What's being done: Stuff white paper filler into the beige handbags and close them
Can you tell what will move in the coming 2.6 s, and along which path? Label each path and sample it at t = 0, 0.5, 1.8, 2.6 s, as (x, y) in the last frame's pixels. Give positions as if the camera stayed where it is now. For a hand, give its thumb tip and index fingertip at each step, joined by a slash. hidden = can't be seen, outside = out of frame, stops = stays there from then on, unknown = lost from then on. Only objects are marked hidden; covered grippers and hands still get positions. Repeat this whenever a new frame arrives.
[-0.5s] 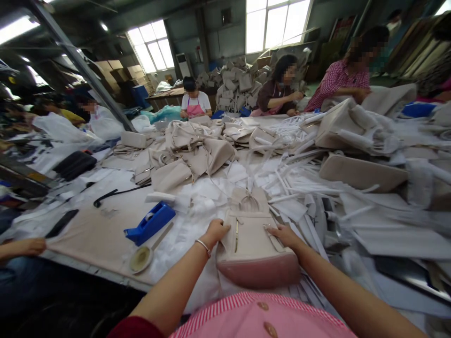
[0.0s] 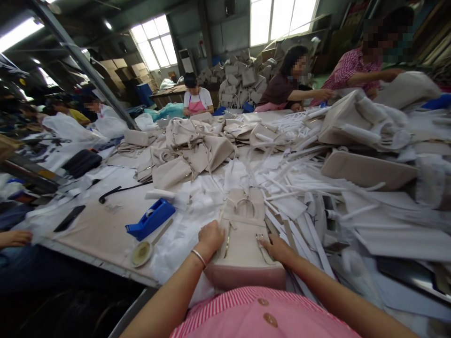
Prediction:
left hand: (223, 231)/(218, 229) (266, 237)/(260, 247) unknown
right hand: (261, 239)/(264, 241) (265, 255)/(267, 260) (280, 233)/(279, 226) (269, 228)/(261, 230)

